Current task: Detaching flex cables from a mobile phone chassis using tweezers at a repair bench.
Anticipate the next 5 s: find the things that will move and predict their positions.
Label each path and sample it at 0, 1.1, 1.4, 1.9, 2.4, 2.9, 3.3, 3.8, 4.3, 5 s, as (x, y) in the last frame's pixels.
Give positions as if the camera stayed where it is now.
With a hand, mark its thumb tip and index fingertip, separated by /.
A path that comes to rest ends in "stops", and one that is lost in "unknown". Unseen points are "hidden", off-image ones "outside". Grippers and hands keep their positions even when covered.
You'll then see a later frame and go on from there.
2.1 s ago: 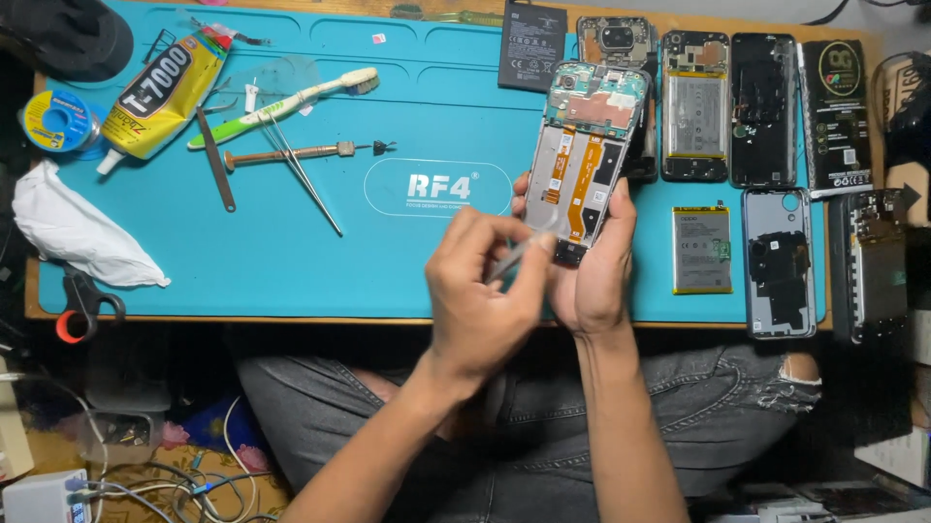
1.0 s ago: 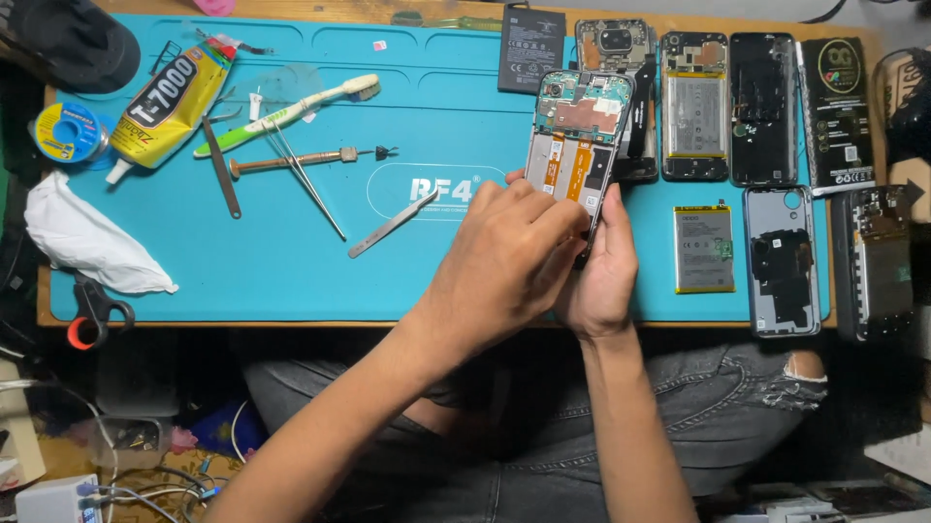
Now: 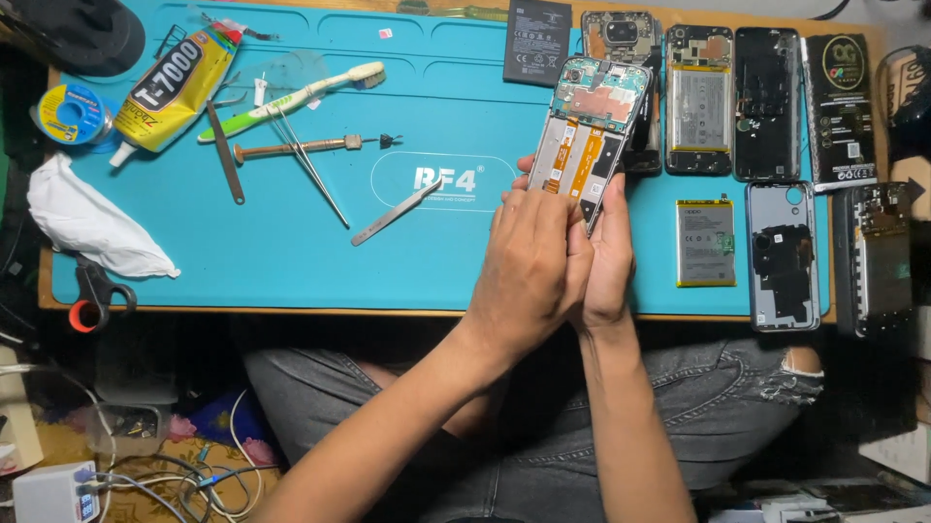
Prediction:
open phone chassis with orange flex cables: (583, 151) (592, 153) (603, 162) (591, 164) (596, 167) (592, 167) (587, 163) (571, 150) (561, 148) (568, 136)
curved silver tweezers: (399, 211) (399, 211) (399, 211) (399, 211) (399, 211) (399, 211) (399, 211) (384, 207) (437, 225) (487, 227)
small black plastic phone part: (386, 141) (386, 141) (386, 141) (386, 141) (398, 142) (412, 143) (408, 162) (403, 183) stops
left hand: (577, 224)/(575, 224) (574, 228)/(569, 227) (527, 200)/(528, 199) (454, 172)/(463, 170) (384, 139)/(383, 135) (384, 148)/(415, 140) (402, 147)/(406, 129) (414, 209)/(388, 189) (460, 218)/(482, 215) (521, 235)/(514, 229)
right hand: (615, 180)/(562, 141) (628, 182)/(560, 149) (638, 181)/(582, 138) (636, 177)/(571, 139) (638, 177)/(574, 139) (637, 177)/(573, 137) (631, 174)/(570, 136) (609, 182)/(576, 130) (557, 223)/(566, 126) (578, 203)/(569, 123)

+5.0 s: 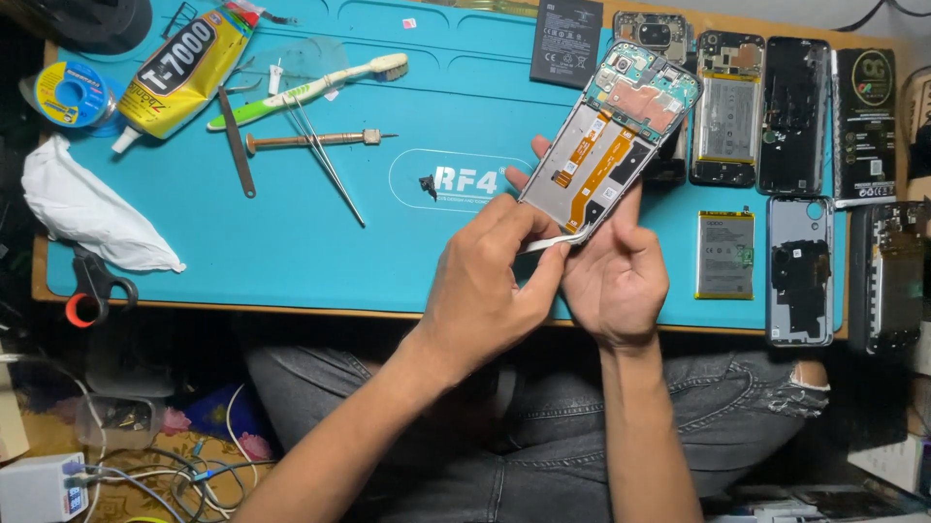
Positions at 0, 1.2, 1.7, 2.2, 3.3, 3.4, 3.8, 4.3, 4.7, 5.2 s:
open phone chassis with orange flex cables: (607, 145) (612, 140) (612, 139) (632, 138) (636, 153) (635, 154) (629, 165) (596, 167) stops
curved silver tweezers: (538, 245) (546, 242) (544, 240) (557, 241) (566, 246) (568, 247) (531, 185) (454, 200) (410, 209) (410, 209)
left hand: (554, 247)/(547, 241) (566, 236)/(550, 242) (570, 232)/(552, 244) (577, 230)/(559, 246) (584, 247)/(570, 242) (586, 247)/(571, 246) (555, 189)/(536, 195) (458, 192)/(456, 171) (605, 245)/(603, 238) (603, 232)/(596, 243)
right hand: (615, 216)/(605, 131) (581, 238)/(604, 133) (585, 235)/(603, 135) (594, 230)/(625, 135) (666, 195)/(592, 151) (668, 195)/(591, 152) (662, 199)/(604, 148) (645, 190)/(571, 146) (638, 198)/(576, 152) (634, 203)/(607, 142)

